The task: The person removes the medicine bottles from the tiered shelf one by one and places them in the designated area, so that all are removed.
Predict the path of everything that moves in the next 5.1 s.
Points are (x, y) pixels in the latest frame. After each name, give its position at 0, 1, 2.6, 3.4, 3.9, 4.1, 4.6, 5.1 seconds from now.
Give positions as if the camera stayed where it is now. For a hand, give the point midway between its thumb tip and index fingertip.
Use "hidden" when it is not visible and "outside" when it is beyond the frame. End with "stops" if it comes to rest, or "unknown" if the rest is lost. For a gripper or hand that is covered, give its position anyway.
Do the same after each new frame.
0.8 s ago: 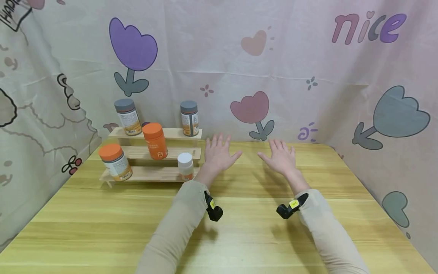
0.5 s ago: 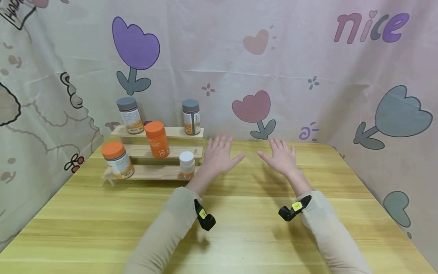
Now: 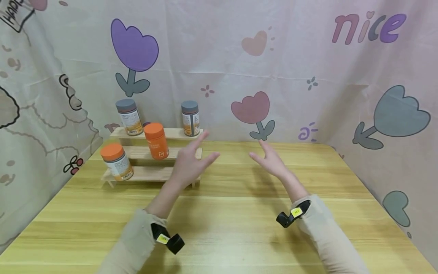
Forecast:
three-tier wooden shelf: (155, 155) (155, 155) hidden (170, 157) (183, 157) (189, 158) (198, 160) (203, 162)
gray-capped medicine bottle: (190, 119) (190, 119) hidden (205, 121) (220, 122) (225, 122) (235, 124) (241, 125)
gray-capped medicine bottle: (129, 117) (129, 117) hidden (144, 119) (159, 120) (165, 121) (174, 122) (180, 124)
solid orange medicine bottle: (156, 142) (156, 142) hidden (172, 143) (187, 145) (193, 145) (203, 147) (209, 149)
small white medicine bottle: (187, 166) (187, 166) hidden (203, 168) (218, 170) (223, 170) (234, 174) (240, 176)
orange-capped medicine bottle with white label: (117, 162) (117, 162) hidden (133, 165) (149, 166) (155, 166) (165, 169) (171, 171)
left hand: (209, 142) (76, 155) unknown
right hand: (251, 147) (209, 166) unknown

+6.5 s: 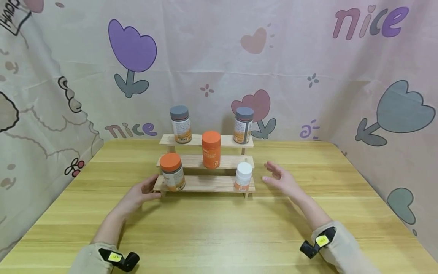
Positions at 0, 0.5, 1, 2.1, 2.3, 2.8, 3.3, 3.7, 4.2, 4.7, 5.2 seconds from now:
gray-capped medicine bottle: (243, 126) (243, 126) (243, 126) (243, 125) (243, 125) (258, 124) (276, 136) (278, 147) (278, 152) stops
right hand: (262, 170) (263, 142) (252, 124) (241, 114) (242, 115) (258, 114) (277, 126) (279, 139) (279, 145) (280, 145) (284, 144)

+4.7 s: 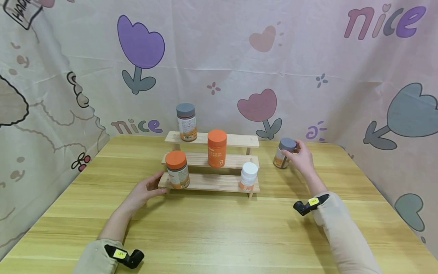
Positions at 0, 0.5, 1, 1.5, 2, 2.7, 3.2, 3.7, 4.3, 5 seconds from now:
gray-capped medicine bottle: (187, 123) (187, 123) (187, 123) (187, 123) (187, 123) (187, 123) (187, 123) (187, 122) (188, 123) (218, 113)
right hand: (286, 146) (290, 145) (292, 133) (278, 120) (245, 112) (207, 108) (187, 108) (181, 108) (182, 112) (212, 101)

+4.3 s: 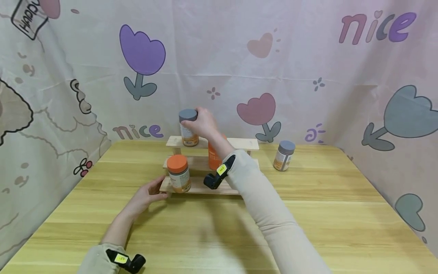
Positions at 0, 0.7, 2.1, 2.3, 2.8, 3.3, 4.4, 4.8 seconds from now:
gray-capped medicine bottle: (189, 127) (218, 117) (297, 126) (312, 131) (326, 150) (323, 158) stops
right hand: (182, 116) (212, 105) (298, 115) (314, 121) (329, 141) (326, 150) (328, 141) (305, 135)

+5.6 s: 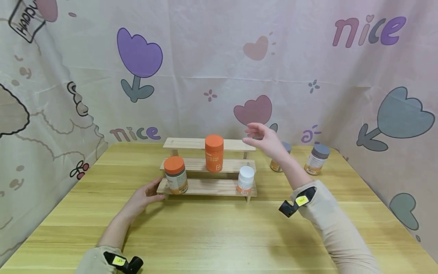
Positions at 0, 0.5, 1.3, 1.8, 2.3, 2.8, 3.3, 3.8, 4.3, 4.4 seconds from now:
solid orange medicine bottle: (214, 154) (214, 154) (215, 153) (227, 148) (247, 146) (273, 148) (292, 155) (307, 166) (305, 170) (305, 170)
right hand: (241, 133) (217, 141) (209, 145) (221, 139) (244, 136) (271, 137) (293, 144) (308, 156) (308, 161) (308, 161)

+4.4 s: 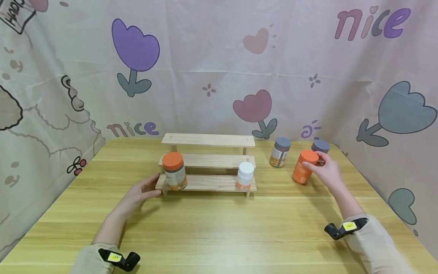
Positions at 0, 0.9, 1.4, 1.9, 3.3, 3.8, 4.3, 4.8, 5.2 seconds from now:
small white medicine bottle: (244, 176) (244, 176) (244, 176) (244, 176) (244, 176) (245, 176) (246, 176) (258, 176) (274, 176)
right hand: (308, 157) (309, 158) (314, 152) (304, 146) (246, 169) (242, 171) (243, 171) (256, 170) (272, 171)

